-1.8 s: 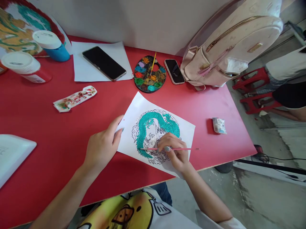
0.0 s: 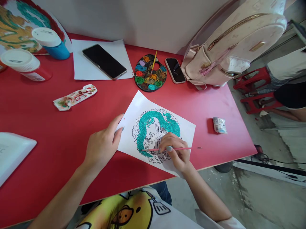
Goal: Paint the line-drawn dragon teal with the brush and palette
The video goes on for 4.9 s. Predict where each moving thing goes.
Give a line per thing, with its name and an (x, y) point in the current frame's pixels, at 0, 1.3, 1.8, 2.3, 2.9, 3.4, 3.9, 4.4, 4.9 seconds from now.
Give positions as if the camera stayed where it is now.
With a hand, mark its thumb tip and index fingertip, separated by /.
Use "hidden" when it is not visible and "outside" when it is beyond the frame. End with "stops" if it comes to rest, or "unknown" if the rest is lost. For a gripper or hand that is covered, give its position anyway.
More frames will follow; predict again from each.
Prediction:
thin pink paintbrush: (171, 149) (173, 150) (173, 148) (171, 147) (170, 146) (170, 144) (169, 144) (172, 142) (203, 133)
left hand: (118, 128)/(119, 118) (118, 128)/(118, 118) (118, 128)/(119, 118) (118, 128)/(119, 118) (118, 127)/(120, 118) (118, 127)/(119, 118) (118, 128)/(119, 117) (116, 127)/(119, 118) (111, 125)/(111, 123)
right hand: (169, 146)/(160, 155) (169, 146)/(162, 156) (170, 145)/(161, 153) (168, 143)/(158, 150) (168, 143)/(158, 148) (169, 143)/(159, 147) (168, 142)/(158, 147) (171, 139)/(160, 144) (211, 133)/(196, 136)

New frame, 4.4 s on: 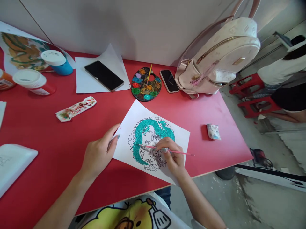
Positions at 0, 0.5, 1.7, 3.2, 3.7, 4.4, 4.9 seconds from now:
thin pink paintbrush: (166, 150) (194, 141) (165, 154) (162, 167) (163, 167) (164, 166) (161, 167)
left hand: (114, 136)/(117, 126) (109, 134)/(109, 132) (108, 150)/(104, 146) (119, 151)/(117, 148) stops
right hand: (165, 148)/(155, 152) (201, 141)/(188, 144) (165, 152)/(152, 155) (166, 165)/(153, 170) (167, 164)/(154, 170) (167, 163)/(154, 169) (165, 166)/(152, 170)

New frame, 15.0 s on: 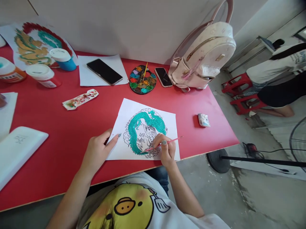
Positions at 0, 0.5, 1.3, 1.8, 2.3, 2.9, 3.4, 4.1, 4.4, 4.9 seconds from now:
thin pink paintbrush: (163, 144) (163, 145) (191, 131) (193, 132) (191, 130) (164, 86) (164, 88) (160, 90) stops
left hand: (118, 137)/(110, 144) (116, 135)/(105, 144) (108, 130)/(110, 130) (107, 130)/(105, 124) (105, 130)/(107, 119) (107, 131)/(111, 121) (134, 98)/(131, 103) (132, 102)/(127, 107) stops
right hand: (164, 140)/(152, 150) (165, 140)/(155, 151) (191, 129)/(185, 126) (192, 129)/(186, 126) (192, 128)/(184, 127) (171, 79)/(165, 87) (165, 83)/(159, 91) (159, 86)/(156, 92) stops

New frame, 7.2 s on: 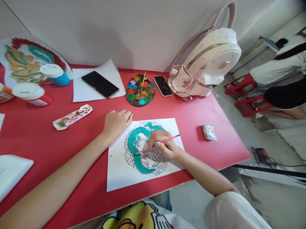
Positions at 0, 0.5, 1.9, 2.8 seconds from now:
thin pink paintbrush: (157, 144) (157, 146) (153, 140) (151, 139)
right hand: (156, 144)/(152, 153) (155, 145)/(150, 153) (152, 140)/(144, 144) (150, 138)/(143, 144)

